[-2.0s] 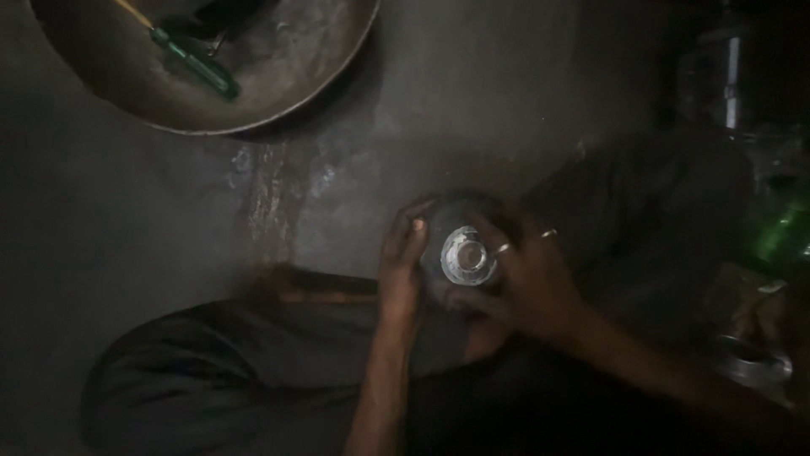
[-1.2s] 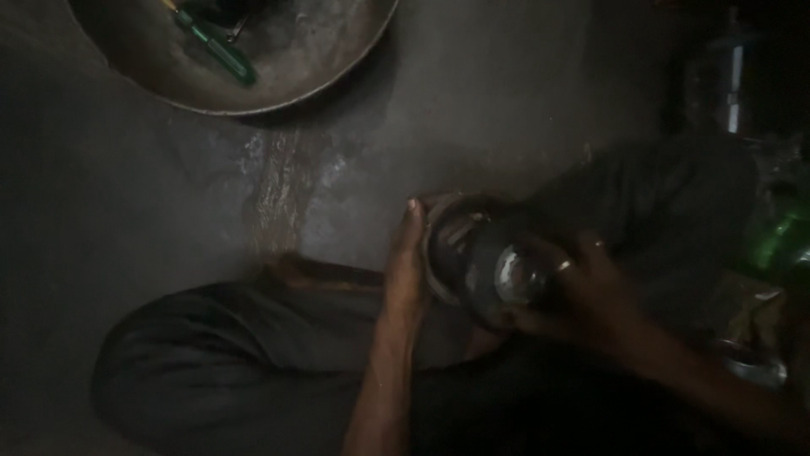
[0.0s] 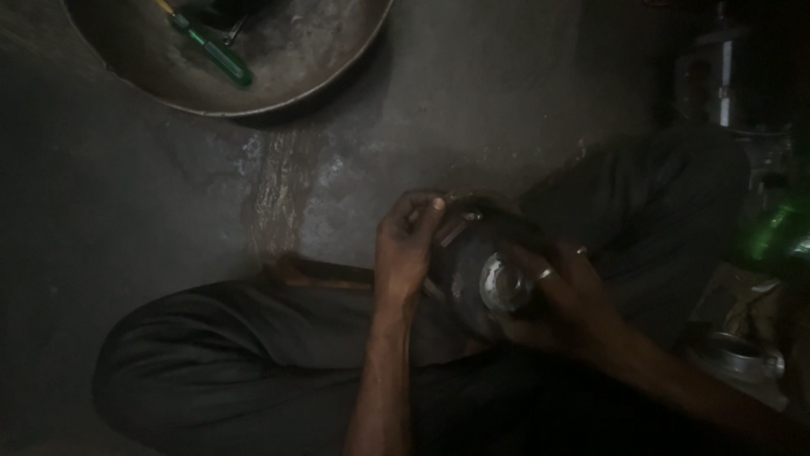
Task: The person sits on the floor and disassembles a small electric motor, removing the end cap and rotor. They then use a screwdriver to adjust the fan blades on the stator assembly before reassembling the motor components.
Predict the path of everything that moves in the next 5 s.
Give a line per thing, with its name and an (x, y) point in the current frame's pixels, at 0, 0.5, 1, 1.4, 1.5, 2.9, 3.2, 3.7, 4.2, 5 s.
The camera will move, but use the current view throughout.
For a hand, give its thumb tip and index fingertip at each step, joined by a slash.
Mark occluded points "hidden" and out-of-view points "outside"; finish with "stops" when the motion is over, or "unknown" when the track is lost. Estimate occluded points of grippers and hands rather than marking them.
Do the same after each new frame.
dark round end cap with silver hub: (501, 277) (494, 263) (490, 262) (489, 262) (489, 262) (476, 254) stops
left hand: (441, 200)/(446, 199) (444, 201)/(445, 200) (444, 200)/(451, 200) (441, 198)/(450, 201) (430, 195)/(451, 203) (418, 192)/(443, 195) (422, 192)/(429, 188) (420, 191)/(447, 191) (414, 190)/(454, 192) (418, 190)/(454, 194)
right hand: (506, 323)/(509, 248) (491, 307)/(500, 233) (482, 303)/(498, 234) (480, 302)/(496, 232) (480, 302)/(495, 232) (463, 290)/(484, 225) stops

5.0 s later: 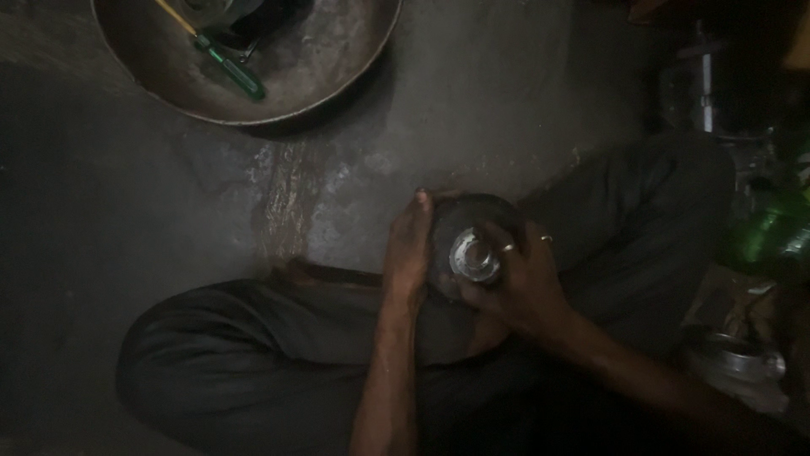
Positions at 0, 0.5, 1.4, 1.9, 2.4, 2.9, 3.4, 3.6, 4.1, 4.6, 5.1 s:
dark round end cap with silver hub: (475, 253) (475, 254) (478, 261) (472, 255) (462, 245) (450, 244) (451, 246) (452, 247) (470, 250) (485, 250) (484, 248)
wide metal pan: (247, 38) (247, 38) (247, 38) (247, 38) (247, 38) (247, 38) (247, 38) (247, 38) (247, 38) (247, 38) (293, 47)
left hand: (421, 191)/(455, 196) (439, 202)/(452, 195) (436, 253)/(450, 213) (427, 211)/(433, 208) (434, 214)/(437, 213) (434, 215)/(435, 216) (432, 208)/(434, 210) (433, 207)/(435, 208) (429, 205)/(433, 206) (468, 195)/(461, 186) (470, 208)/(467, 184)
right hand: (462, 288)/(482, 223) (532, 238)/(526, 208) (515, 231)/(509, 222) (521, 226)/(508, 206) (514, 220)/(502, 195) (500, 222)/(488, 198) (502, 224)/(491, 201) (496, 222)/(487, 202) (524, 215)/(520, 203) (391, 136)/(366, 102) (337, 153)/(329, 146)

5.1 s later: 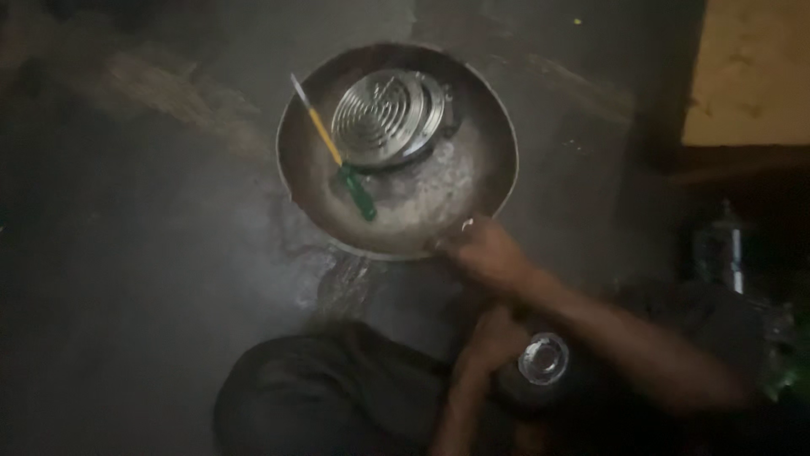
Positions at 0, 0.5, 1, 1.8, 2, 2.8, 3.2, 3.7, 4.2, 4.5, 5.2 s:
black round motor unit with chrome grille: (428, 114) (435, 134) (417, 176) (597, 195) (565, 226) (554, 216) stops
small black bracket assembly: hidden hidden hidden (442, 160) (442, 160) (433, 147) (451, 145) (479, 135) (575, 97) (551, 131) (548, 150)
wide metal pan: (397, 151) (406, 171) stops
left hand: (535, 320)/(529, 297) (541, 305)/(534, 294) (539, 311)/(534, 299) (543, 307)/(534, 292) (544, 309)/(536, 292) (548, 306)/(542, 296) (553, 308)/(548, 292) (551, 303)/(543, 290) (551, 308)/(539, 287) (545, 308)/(538, 293) (549, 307)/(543, 292)
right hand: (442, 249)/(433, 241) (444, 132)/(463, 134) (429, 178)/(439, 142) (613, 205)/(623, 185) (581, 247)/(558, 229) (444, 200)/(419, 136) (454, 187)/(435, 117) (541, 142)/(481, 113) (554, 116)/(575, 70) (533, 153)/(550, 103) (412, 151)/(407, 145)

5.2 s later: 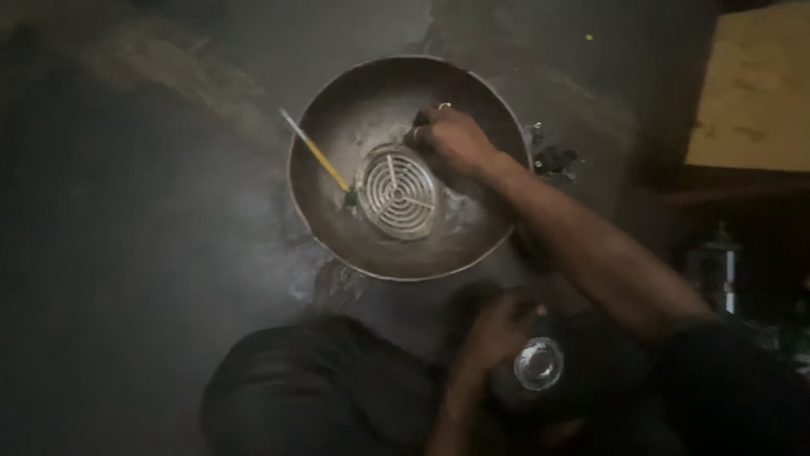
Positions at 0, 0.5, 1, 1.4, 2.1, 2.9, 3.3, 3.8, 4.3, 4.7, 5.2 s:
dark round end cap with silver hub: (538, 364) (538, 364) (539, 366) (525, 355) (558, 374) (569, 375) (564, 376) (574, 378) (565, 375) (562, 369) (556, 357)
left hand: (543, 310)/(537, 296) (545, 312)/(537, 305) (544, 313)/(537, 305) (538, 310)/(529, 299) (561, 324)/(550, 307) (571, 330)/(564, 312) (568, 328)/(553, 306) (576, 328)/(568, 314) (566, 328)/(560, 309) (562, 318)/(560, 304) (537, 304)/(532, 296)
right hand: (417, 144)/(412, 137) (422, 156)/(417, 148) (430, 160)/(421, 151) (490, 168)/(490, 159) (566, 315)/(554, 312) (577, 317)/(562, 313) (587, 326)/(569, 314) (597, 335)/(577, 317) (587, 335)/(568, 315) (576, 334)/(568, 305) (543, 390)/(569, 322)

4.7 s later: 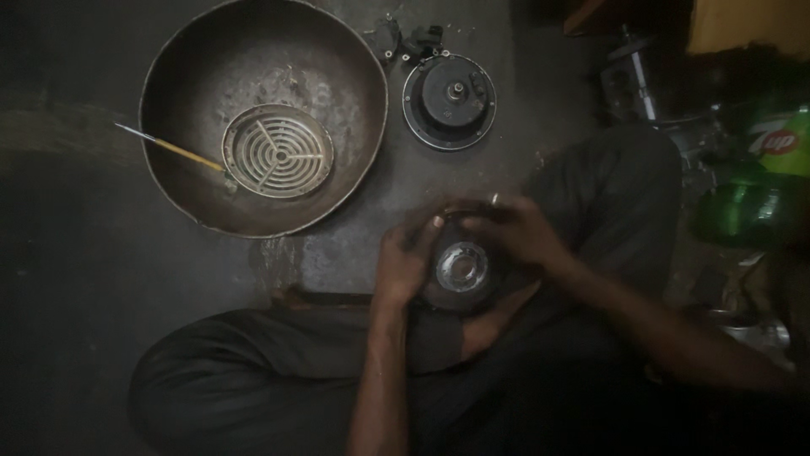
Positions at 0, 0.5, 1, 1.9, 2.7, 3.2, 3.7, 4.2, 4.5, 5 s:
dark round end cap with silver hub: (462, 266) (453, 257) (450, 258) (449, 257) (448, 255) (443, 257) (442, 259) (448, 259) (461, 265) (453, 258)
round chrome grille cover: (278, 152) (278, 152) (278, 152) (278, 152) (278, 152) (278, 152) (278, 152) (278, 152) (272, 141) (308, 147)
left hand: (439, 219)/(442, 204) (420, 214)/(425, 206) (414, 211)/(427, 201) (390, 198)/(429, 206) (387, 198)/(425, 200) (392, 206)/(426, 204) (401, 213)/(422, 206) (396, 217)/(413, 209) (414, 217)/(419, 205) (413, 210)/(427, 206)
right hand: (465, 227)/(458, 201) (447, 293)/(445, 221) (448, 290)/(448, 232) (448, 291)/(444, 228) (448, 291)/(442, 228) (448, 290)/(441, 230) (450, 290)/(435, 234) (327, 197)/(312, 167) (243, 198)/(237, 172) (284, 112)/(293, 100)

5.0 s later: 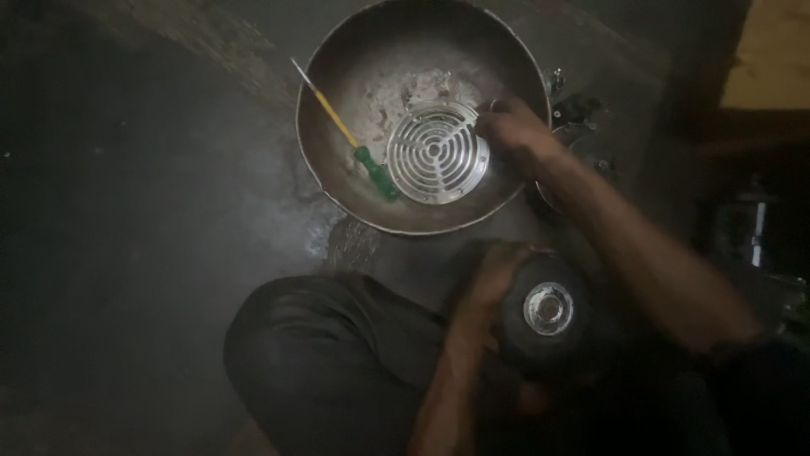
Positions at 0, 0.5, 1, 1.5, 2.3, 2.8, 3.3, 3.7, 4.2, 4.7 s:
round chrome grille cover: (437, 153) (428, 142) (428, 143) (488, 134) (552, 302) (549, 300) (551, 300) (552, 301) (546, 300) (540, 303)
left hand: (526, 251)/(533, 251) (532, 252)/(538, 251) (521, 247)/(533, 249) (524, 239)/(542, 240) (504, 216)/(538, 246) (512, 219)/(541, 247) (516, 218)/(538, 247) (522, 222)/(548, 250) (553, 246)/(555, 252) (550, 254)/(554, 254)
right hand: (476, 122)/(477, 113) (445, 159)/(437, 136) (437, 185)/(436, 144) (515, 173)/(528, 117) (561, 332)/(583, 293) (557, 327)/(581, 289) (557, 326)/(582, 291) (557, 329)/(580, 292) (556, 330)/(574, 290) (586, 308)/(603, 258)

